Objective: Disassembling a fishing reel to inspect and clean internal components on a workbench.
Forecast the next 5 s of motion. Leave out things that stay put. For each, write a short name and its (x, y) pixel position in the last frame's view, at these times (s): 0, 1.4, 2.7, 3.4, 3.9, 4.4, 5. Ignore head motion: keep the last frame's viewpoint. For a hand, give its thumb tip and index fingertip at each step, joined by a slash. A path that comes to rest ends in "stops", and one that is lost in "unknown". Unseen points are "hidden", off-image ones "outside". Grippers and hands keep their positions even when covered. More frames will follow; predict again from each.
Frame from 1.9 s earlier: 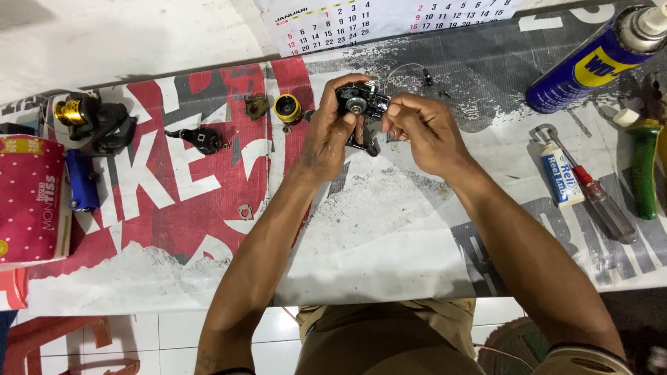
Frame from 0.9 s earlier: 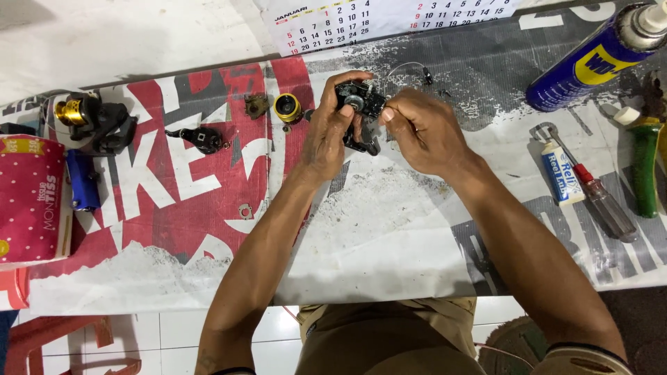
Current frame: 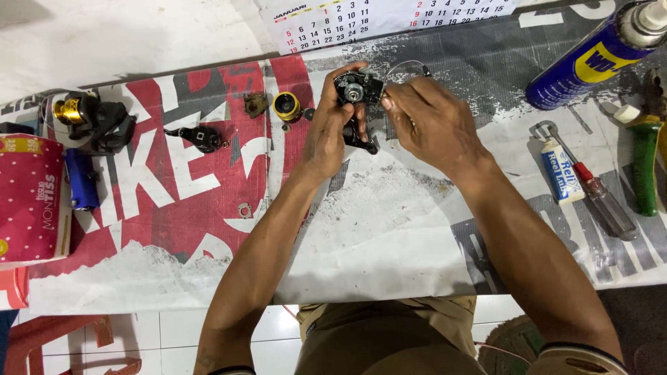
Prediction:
black fishing reel body: (356, 90) (357, 91) (372, 86) (363, 99) (364, 103) (382, 90) (375, 81)
left hand: (349, 102)/(363, 67) (347, 102)/(362, 70) (367, 98)/(356, 79) (360, 110)/(354, 98) (363, 112)/(351, 108) (366, 104)/(368, 88) (361, 90)/(359, 74)
right hand: (397, 102)/(387, 87) (386, 101)/(389, 91) (403, 93)/(399, 85) (383, 102)/(386, 94) (388, 101)/(388, 94) (397, 93)/(404, 69) (385, 102)/(389, 90)

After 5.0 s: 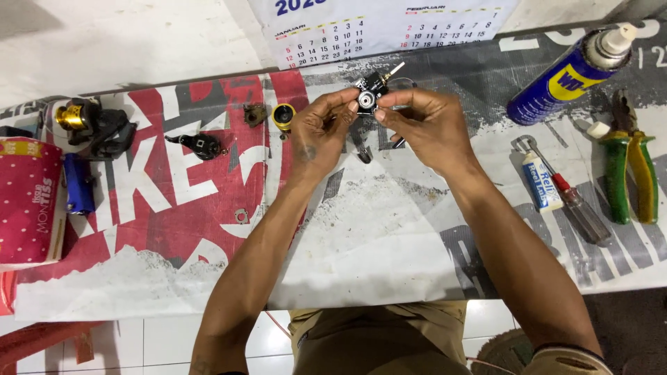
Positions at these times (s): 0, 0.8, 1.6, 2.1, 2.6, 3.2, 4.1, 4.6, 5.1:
black fishing reel body: (369, 95) (363, 89) (361, 90) (360, 88) (364, 92) (367, 92) (323, 92) (357, 114) (364, 116)
left hand: (356, 102)/(354, 88) (347, 97)/(346, 85) (350, 104)/(344, 88) (349, 105)/(342, 93) (355, 104)/(350, 97) (353, 108)/(351, 100) (330, 105)/(308, 70) (335, 129)/(358, 92) (342, 123)/(368, 89)
right hand: (379, 114)/(382, 103) (374, 118)/(373, 97) (377, 121)/(369, 97) (377, 114)/(370, 92) (372, 106)/(375, 94) (368, 109)/(374, 101) (370, 116)/(375, 102) (363, 132)/(366, 114) (366, 127)/(372, 115)

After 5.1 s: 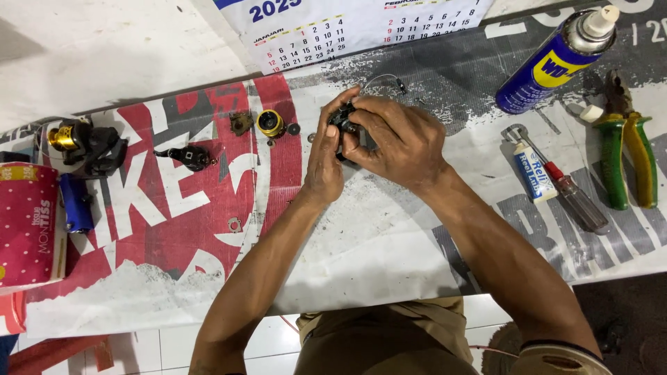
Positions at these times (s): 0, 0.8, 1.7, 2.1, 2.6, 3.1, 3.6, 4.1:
black fishing reel body: (344, 118) (328, 116) (331, 117) (330, 116) (330, 114) (333, 108) stops
left hand: (323, 127)/(347, 90) (308, 122)/(333, 91) (319, 124)/(337, 98) (326, 130)/(335, 101) (326, 124)/(333, 99) (328, 117)/(335, 93) (324, 121)/(337, 100) (322, 120)/(338, 102)
right hand: (346, 129)/(351, 116) (362, 115)/(356, 110) (362, 118)/(354, 117) (362, 115)/(355, 130) (360, 113)/(353, 132) (367, 115)/(359, 112) (366, 117)/(360, 123) (364, 114)/(356, 130)

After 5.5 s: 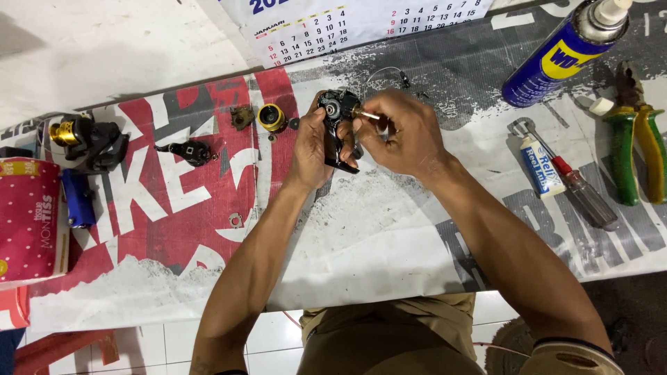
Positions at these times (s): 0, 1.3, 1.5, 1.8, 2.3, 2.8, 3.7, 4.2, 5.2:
black fishing reel body: (337, 107) (329, 106) (295, 95) (266, 86) (207, 86) (210, 106) (296, 124) stops
brownish reel side cover: (242, 117) (242, 117) (242, 117) (242, 117) (242, 117) (242, 117) (242, 117) (242, 117) (178, 110)
left hand: (320, 114)/(337, 110) (302, 96)/(345, 84) (269, 89)/(301, 74) (240, 85)/(268, 63) (181, 90)/(205, 61) (185, 108)/(209, 81) (268, 119)/(308, 102) (273, 124)/(310, 112) (287, 125)/(296, 123)
right hand: (363, 119)/(365, 119) (369, 100)/(369, 87) (393, 69)/(394, 56) (387, 75)/(389, 64) (373, 90)/(374, 76) (371, 91)/(372, 77) (388, 77)/(389, 65) (380, 76)/(385, 60) (185, 92)/(215, 104)

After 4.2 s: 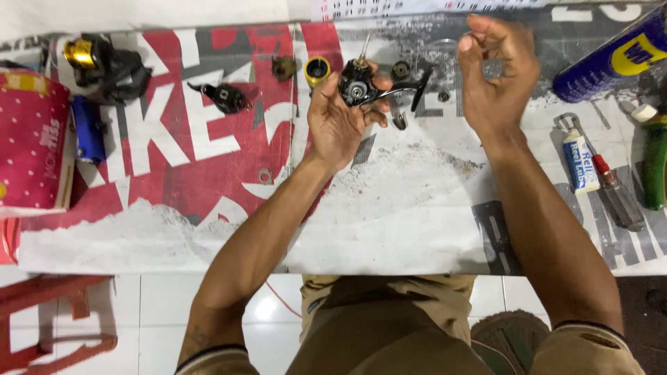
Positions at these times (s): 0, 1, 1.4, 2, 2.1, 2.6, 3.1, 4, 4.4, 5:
black fishing reel body: (357, 86) (363, 83) (365, 82) (373, 87) (371, 89) (371, 89) (368, 89) (376, 92) stops
brownish reel side cover: (283, 68) (246, 38) (402, 111) (413, 107) (414, 106) (409, 107) (411, 103) (406, 104) (396, 113) (406, 107)
left hand: (334, 76)/(375, 70) (341, 82)/(351, 81) (372, 94)/(379, 74) (380, 114)/(389, 70) (384, 115)/(388, 71) (388, 113)/(387, 70) (387, 106)/(384, 70) (396, 121)/(392, 72) (383, 120)/(390, 79) (391, 114)/(389, 78)
right hand: (467, 40)/(470, 25) (252, 21)/(284, 40) (403, 115)/(410, 119) (421, 115)/(421, 102) (422, 117)/(424, 103) (419, 119)/(427, 107) (415, 120)/(420, 111) (405, 130)/(410, 117) (396, 137)/(402, 125) (413, 130)/(410, 118)

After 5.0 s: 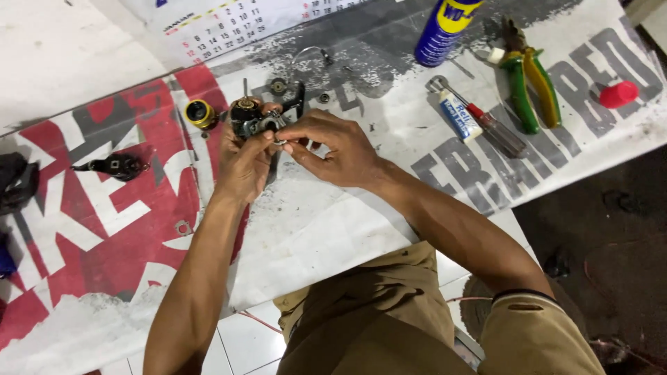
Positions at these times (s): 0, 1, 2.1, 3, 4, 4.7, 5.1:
black fishing reel body: (249, 119) (255, 119) (246, 117) (245, 115) (244, 117) (249, 117) (276, 127)
brownish reel side cover: (272, 125) (281, 125) (271, 123) (270, 123) (269, 122) (275, 125) (298, 143)
blue and white reel lube tube: (460, 116) (441, 116) (341, 151) (344, 156) (417, 109) (429, 121) (430, 130)
left hand: (272, 133)/(258, 102) (271, 135)/(260, 101) (264, 137)/(255, 102) (262, 139)/(252, 103) (262, 136)/(255, 102) (264, 136)/(258, 101) (286, 148)/(286, 115)
right hand: (287, 143)/(278, 134) (437, 119)/(445, 91) (321, 157)/(321, 139) (328, 160)/(327, 143) (400, 106)/(425, 54) (408, 112)/(434, 65) (308, 170)/(321, 100)

